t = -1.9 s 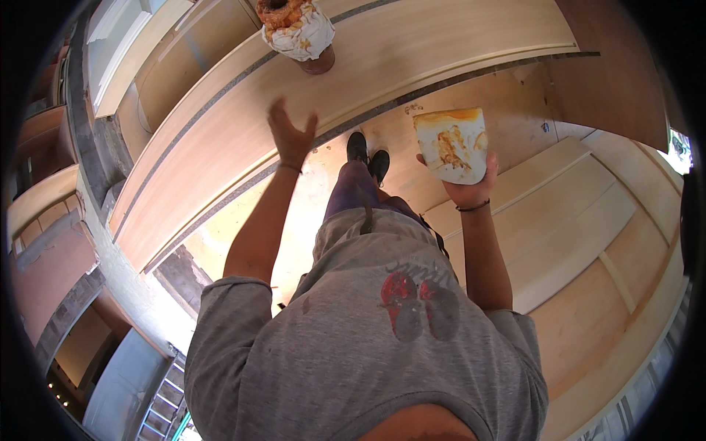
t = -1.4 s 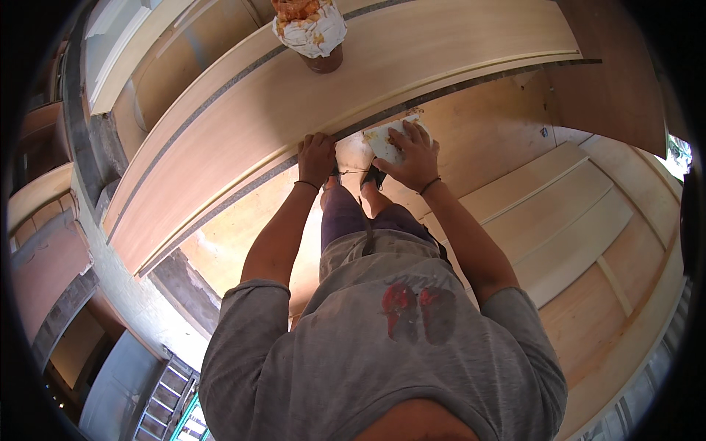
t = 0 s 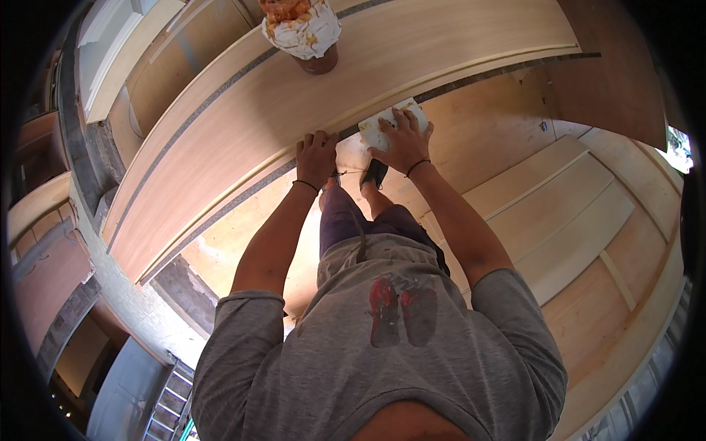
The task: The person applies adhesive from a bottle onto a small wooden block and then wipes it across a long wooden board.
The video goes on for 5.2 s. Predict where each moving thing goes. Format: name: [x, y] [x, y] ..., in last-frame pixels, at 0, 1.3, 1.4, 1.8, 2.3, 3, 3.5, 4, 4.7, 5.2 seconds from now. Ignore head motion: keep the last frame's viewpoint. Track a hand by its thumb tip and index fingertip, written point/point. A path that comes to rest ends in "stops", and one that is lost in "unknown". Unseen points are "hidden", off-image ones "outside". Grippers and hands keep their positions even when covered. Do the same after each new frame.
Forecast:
white glue-stained spreader card: [392, 123] [393, 124] [393, 124] [368, 142] [356, 149] [354, 141] [331, 165] [323, 163] [323, 160] [301, 178]
long dark edge-banding strip: [351, 131] [350, 130] [350, 131] [333, 137] [324, 142] [315, 150] [312, 151] [310, 150] [310, 149] [293, 161]
left hand: [332, 147]/[336, 136] [332, 147]/[337, 136] [332, 147]/[337, 136] [317, 161]/[315, 144] [303, 164]/[303, 153] [305, 162]/[305, 154] [281, 184]/[278, 167] [276, 179]/[277, 172] [278, 177]/[278, 170] [260, 194]/[256, 179]
right hand: [373, 151]/[383, 122] [376, 153]/[385, 124] [376, 153]/[386, 125] [350, 174]/[359, 143] [339, 182]/[346, 150] [334, 173]/[344, 142] [313, 195]/[322, 165] [306, 195]/[312, 164] [305, 190]/[315, 162] [286, 209]/[292, 181]

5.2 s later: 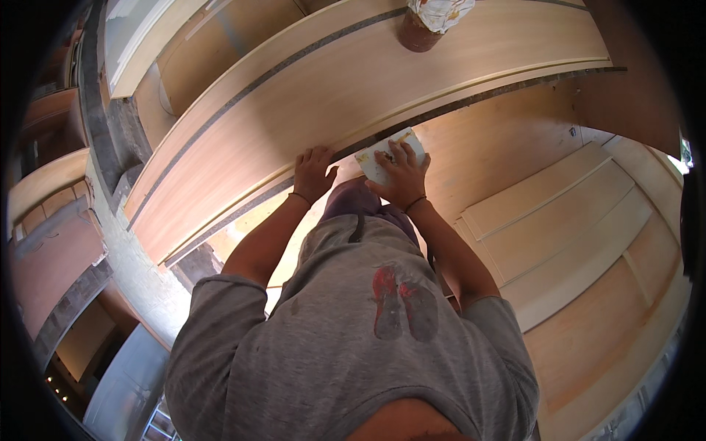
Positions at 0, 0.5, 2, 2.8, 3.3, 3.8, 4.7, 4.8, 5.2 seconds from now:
white glue-stained spreader card: [388, 152] [378, 152] [377, 180] [401, 212] [507, 226] [604, 218] hidden hidden hidden
long dark edge-banding strip: [381, 135] [368, 138] [361, 142] [366, 176] [330, 204] [366, 195] [535, 84] [532, 79] [528, 87]
left hand: [335, 167]/[332, 151] [329, 166]/[328, 157] [334, 158]/[333, 153] [335, 189]/[330, 177] [265, 213]/[258, 202] [270, 205]/[268, 193] [421, 104]/[420, 89] [409, 108]/[408, 93] [391, 123]/[389, 109]
right hand: [369, 183]/[378, 155] [358, 182]/[367, 155] [370, 195]/[382, 172] [446, 232]/[418, 189] [531, 277]/[544, 213] [615, 272]/[627, 223] unknown

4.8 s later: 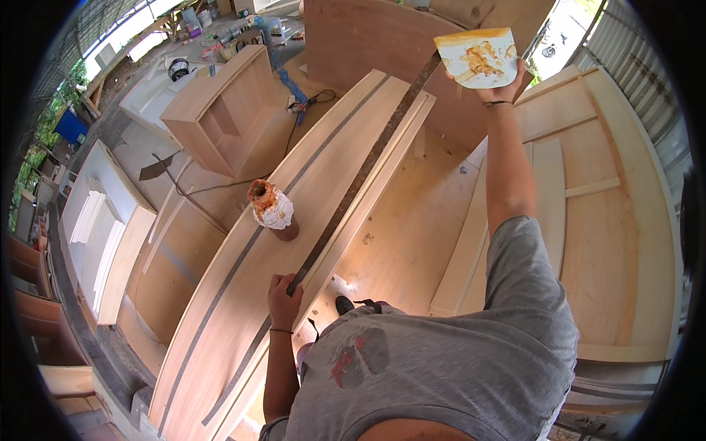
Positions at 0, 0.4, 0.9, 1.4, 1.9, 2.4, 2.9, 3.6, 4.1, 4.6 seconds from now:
white glue-stained spreader card: [478, 57] [479, 58] [478, 32] [445, 86] [422, 162] [440, 215] [407, 297] [365, 331] [368, 328] [326, 341]
long dark edge-banding strip: [334, 220] [336, 228] [333, 222] [329, 231] [318, 263] [312, 286] [304, 306] [301, 320] [292, 352] [303, 340]
left hand: [300, 285]/[294, 276] [298, 300]/[292, 292] [301, 290]/[295, 282] [286, 311]/[280, 304] [274, 334]/[268, 326] [294, 324]/[288, 317] [298, 336]/[289, 323] [285, 357]/[284, 347] [286, 370]/[283, 361] [283, 374]/[281, 367]
right hand: [521, 59]/[493, 39] [518, 60]/[489, 39] [517, 42]/[490, 19] [479, 84]/[455, 70] [449, 158]/[430, 147] [474, 220]/[447, 197] [445, 295]/[408, 274] [407, 323]/[369, 311] [402, 320]/[368, 306] [327, 363]/[322, 334]

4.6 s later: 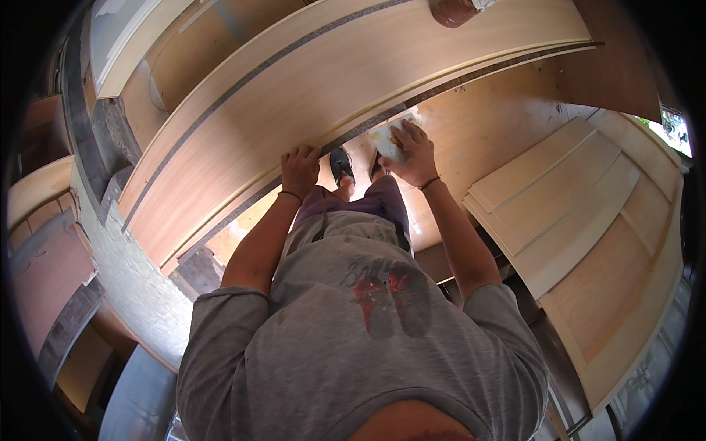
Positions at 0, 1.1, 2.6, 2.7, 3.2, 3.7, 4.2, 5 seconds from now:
white glue-stained spreader card: [393, 137] [387, 125] [359, 143] [359, 146] [363, 144] [378, 158] [337, 163] [331, 153]
long dark edge-banding strip: [360, 129] [347, 137] [345, 133] [343, 136] [345, 134] [347, 135] [324, 145] [301, 160]
left hand: [315, 161]/[318, 151] [313, 161]/[323, 148] [314, 161]/[325, 147] [312, 162]/[323, 148] [314, 161]/[325, 147] [316, 160]/[321, 145] [288, 179]/[287, 166] [285, 177]/[286, 171]
right hand: [381, 162]/[392, 128] [372, 154]/[379, 124] [341, 170]/[349, 142] [342, 176]/[349, 146] [344, 171]/[353, 143] [356, 184]/[369, 159] [319, 194]/[327, 164] [315, 182]/[323, 153]

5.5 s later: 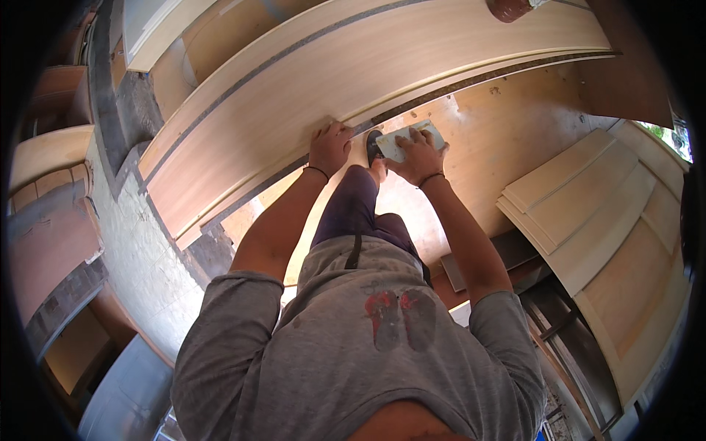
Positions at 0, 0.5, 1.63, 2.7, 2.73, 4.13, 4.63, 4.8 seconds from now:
white glue-stained spreader card: [409, 140] [373, 136] [358, 156] [345, 159] [345, 159] [322, 168] stops
long dark edge-banding strip: [381, 117] [360, 127] [351, 136] [340, 141] [339, 141] [326, 147] stops
left hand: [349, 142]/[351, 132] [313, 163]/[313, 153] [312, 166]/[310, 157] [301, 170]/[298, 167] [301, 170]/[299, 167] [272, 189]/[271, 183] stops
right hand: [386, 164]/[399, 141] [353, 165]/[361, 136] [340, 186]/[349, 157] [326, 185]/[336, 157] [326, 185]/[336, 157] [304, 196]/[314, 168] stops

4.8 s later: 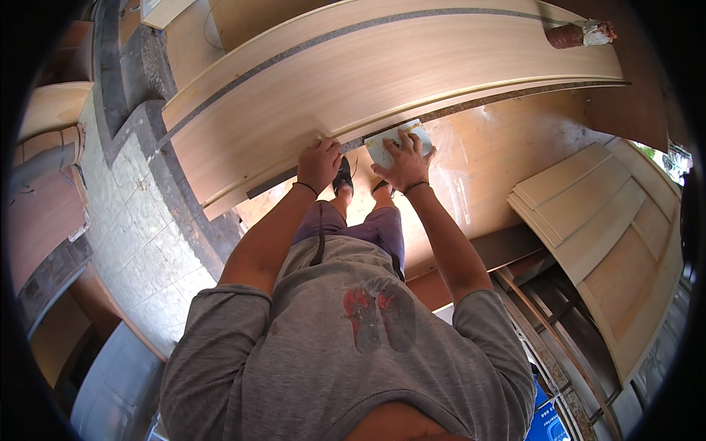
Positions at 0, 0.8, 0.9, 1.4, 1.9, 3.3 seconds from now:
white glue-stained spreader card: [396, 142] [394, 146] [399, 156] [364, 156] [362, 161] [398, 144]
long dark edge-banding strip: [403, 122] [404, 123] [405, 123] [390, 129] [388, 130] [402, 121]
left hand: [340, 157]/[339, 149] [340, 155]/[340, 148] [340, 155]/[340, 147] [317, 167]/[314, 156] stops
right hand: [375, 168]/[386, 142] [372, 171]/[383, 145] [375, 179]/[386, 153] [343, 185]/[352, 155] [339, 186]/[349, 158] [373, 169]/[385, 142]

